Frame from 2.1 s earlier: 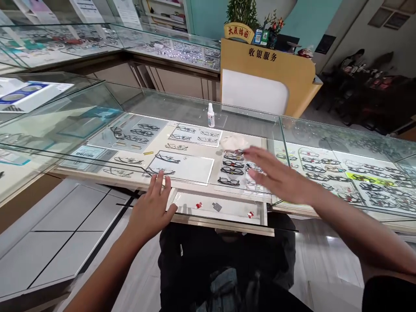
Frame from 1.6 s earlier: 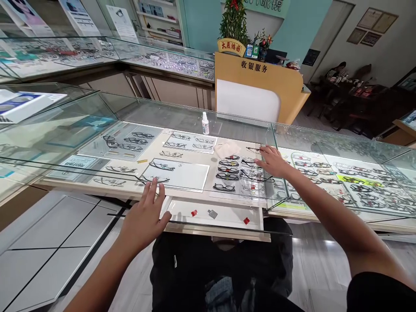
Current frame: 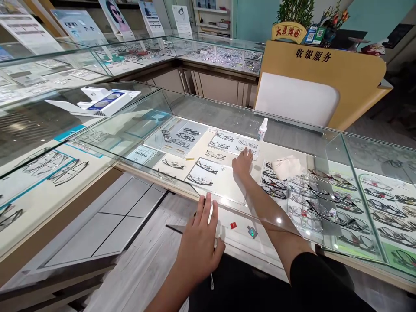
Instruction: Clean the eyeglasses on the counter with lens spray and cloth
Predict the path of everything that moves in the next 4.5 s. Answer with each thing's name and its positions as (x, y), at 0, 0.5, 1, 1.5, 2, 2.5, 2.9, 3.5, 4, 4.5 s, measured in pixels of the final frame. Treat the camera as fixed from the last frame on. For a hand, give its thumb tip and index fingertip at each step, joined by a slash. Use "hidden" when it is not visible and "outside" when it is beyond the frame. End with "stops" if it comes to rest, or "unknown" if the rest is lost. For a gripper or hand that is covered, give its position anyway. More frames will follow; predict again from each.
light metal-frame eyeglasses: (246, 150) (244, 149) (230, 186) (255, 245) (344, 163) (324, 162) (321, 163) (326, 165) stops
left hand: (217, 234)/(220, 201) (215, 237)/(220, 200) (217, 233)/(220, 202) (221, 229)/(219, 200) (222, 229)/(219, 199) (223, 228)/(218, 200) (223, 227)/(218, 199) (225, 230)/(220, 200) (222, 230)/(219, 201) (217, 232)/(219, 202)
right hand: (237, 159)/(243, 151) (241, 159)/(243, 152) (228, 187)/(231, 172) (267, 265)/(255, 253) (404, 197)/(340, 177) (341, 169)/(325, 165) (339, 167)/(323, 166) (260, 299)/(252, 252) (230, 190)/(240, 178) (230, 160)/(240, 153)

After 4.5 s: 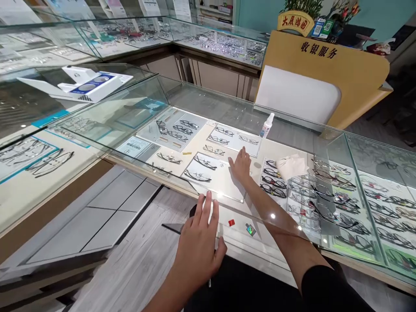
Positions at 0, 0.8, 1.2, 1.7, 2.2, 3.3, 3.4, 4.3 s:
light metal-frame eyeglasses: (248, 139) (248, 140) (243, 138) (227, 178) (245, 226) hidden hidden (342, 155)
shallow white drawer: (250, 237) (250, 237) (250, 237) (250, 237) (250, 237) (255, 227) (256, 226) (256, 219)
left hand: (218, 234)/(220, 202) (215, 240)/(218, 206) (220, 234)/(218, 201) (219, 229)/(221, 198) (221, 228)/(219, 197) (249, 225)/(232, 186) (249, 220)/(231, 186) (252, 204)/(241, 182)
right hand: (231, 157)/(241, 150) (239, 143)/(246, 141) (235, 143)/(244, 139) (212, 196)/(224, 176) (250, 241)/(243, 226) unknown

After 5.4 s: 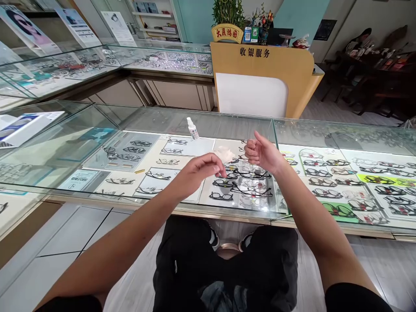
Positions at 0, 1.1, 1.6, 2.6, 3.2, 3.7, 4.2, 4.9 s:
left hand: (221, 168)/(219, 171) (226, 163)/(225, 172) (229, 161)/(223, 169) (225, 156)/(220, 165) (227, 157)/(221, 166) (227, 160)/(222, 170) (226, 156)/(223, 166) (215, 139)/(209, 147)
right hand: (252, 129)/(257, 148) (229, 165)/(229, 167) (231, 164)/(232, 168) (230, 169)/(224, 166) (230, 168)/(224, 166) (228, 168)/(226, 168) (229, 166)/(223, 164) (252, 186)/(252, 186)

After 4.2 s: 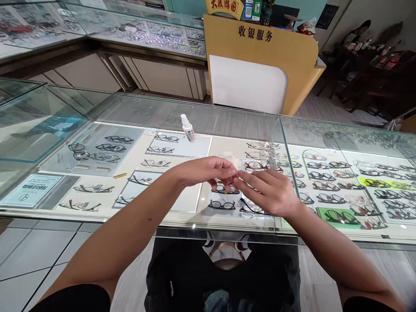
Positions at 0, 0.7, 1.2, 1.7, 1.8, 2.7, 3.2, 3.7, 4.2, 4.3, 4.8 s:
cream cleaning cloth: (228, 159) (224, 167) (223, 166) (224, 174) stops
thin black round eyeglasses with tag: (254, 208) (257, 206) (263, 196) (253, 166) (252, 166) (248, 159) (251, 158) (263, 158) (270, 149) (271, 146) (255, 155)
left hand: (242, 175)/(234, 184) (221, 145)/(213, 156) (213, 142)/(215, 144) (248, 168)/(241, 179) (250, 174)/(241, 181) (247, 166)/(242, 167) (242, 159)/(236, 159) (227, 145)/(224, 146) (219, 141)/(215, 132) (216, 143)/(212, 134) (241, 166)/(250, 154)
right hand: (243, 186)/(236, 184) (267, 205)/(266, 205) (274, 201)/(274, 204) (264, 170)/(251, 167) (261, 174)/(247, 169) (251, 165)/(249, 163) (256, 163)/(256, 163) (268, 161)/(270, 161) (274, 152)/(273, 155) (274, 151)/(274, 154) (263, 162)/(263, 164)

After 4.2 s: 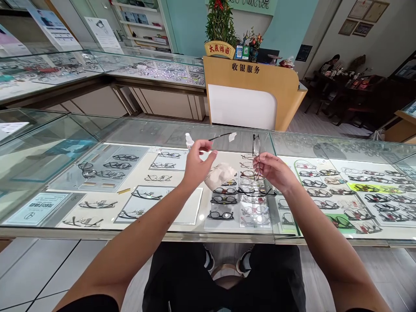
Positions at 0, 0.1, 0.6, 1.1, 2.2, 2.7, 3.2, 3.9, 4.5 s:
small white spray bottle: (189, 141) (189, 141) (189, 141) (189, 141) (191, 144) (206, 146) (220, 158) (229, 165) (237, 166)
thin black round eyeglasses with tag: (256, 156) (257, 154) (245, 162) (250, 160) (276, 145) (280, 126) (248, 155) (252, 146) (255, 144)
left hand: (217, 153)/(213, 146) (214, 154)/(211, 147) (235, 172)/(241, 161) (232, 167)/(233, 161) (199, 146)/(194, 143) (185, 116)/(208, 149) (221, 141)/(223, 162) (234, 152)/(229, 170) (240, 157)/(233, 172)
right hand: (259, 159)/(260, 161) (259, 158)/(260, 160) (250, 165)/(251, 168) (255, 161)/(257, 163) (277, 150)/(276, 151) (273, 141)/(273, 143) (246, 159)/(243, 163) (253, 153)/(251, 157) (256, 150)/(253, 155)

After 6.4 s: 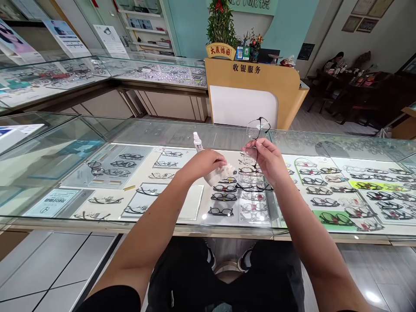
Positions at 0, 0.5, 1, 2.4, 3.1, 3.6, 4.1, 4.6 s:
cream cleaning cloth: (221, 172) (224, 165) (219, 145) (218, 149) (217, 148) (220, 143) (224, 145) (225, 145)
thin black round eyeglasses with tag: (256, 137) (256, 137) (257, 137) (252, 139) (248, 141) (242, 149) (238, 151) (236, 150)
left hand: (228, 164)/(226, 168) (214, 174)/(211, 170) (219, 149)/(219, 143) (215, 135)/(220, 137) (221, 141)/(219, 142) (224, 142)/(217, 139) (228, 143)/(227, 143) (232, 146)/(222, 143)
right hand: (257, 142)/(256, 147) (257, 142)/(256, 148) (256, 143)/(255, 148) (252, 146)/(252, 151) (248, 148)/(247, 154) (240, 153)/(239, 157) (235, 155)/(235, 161) (232, 157)/(234, 164)

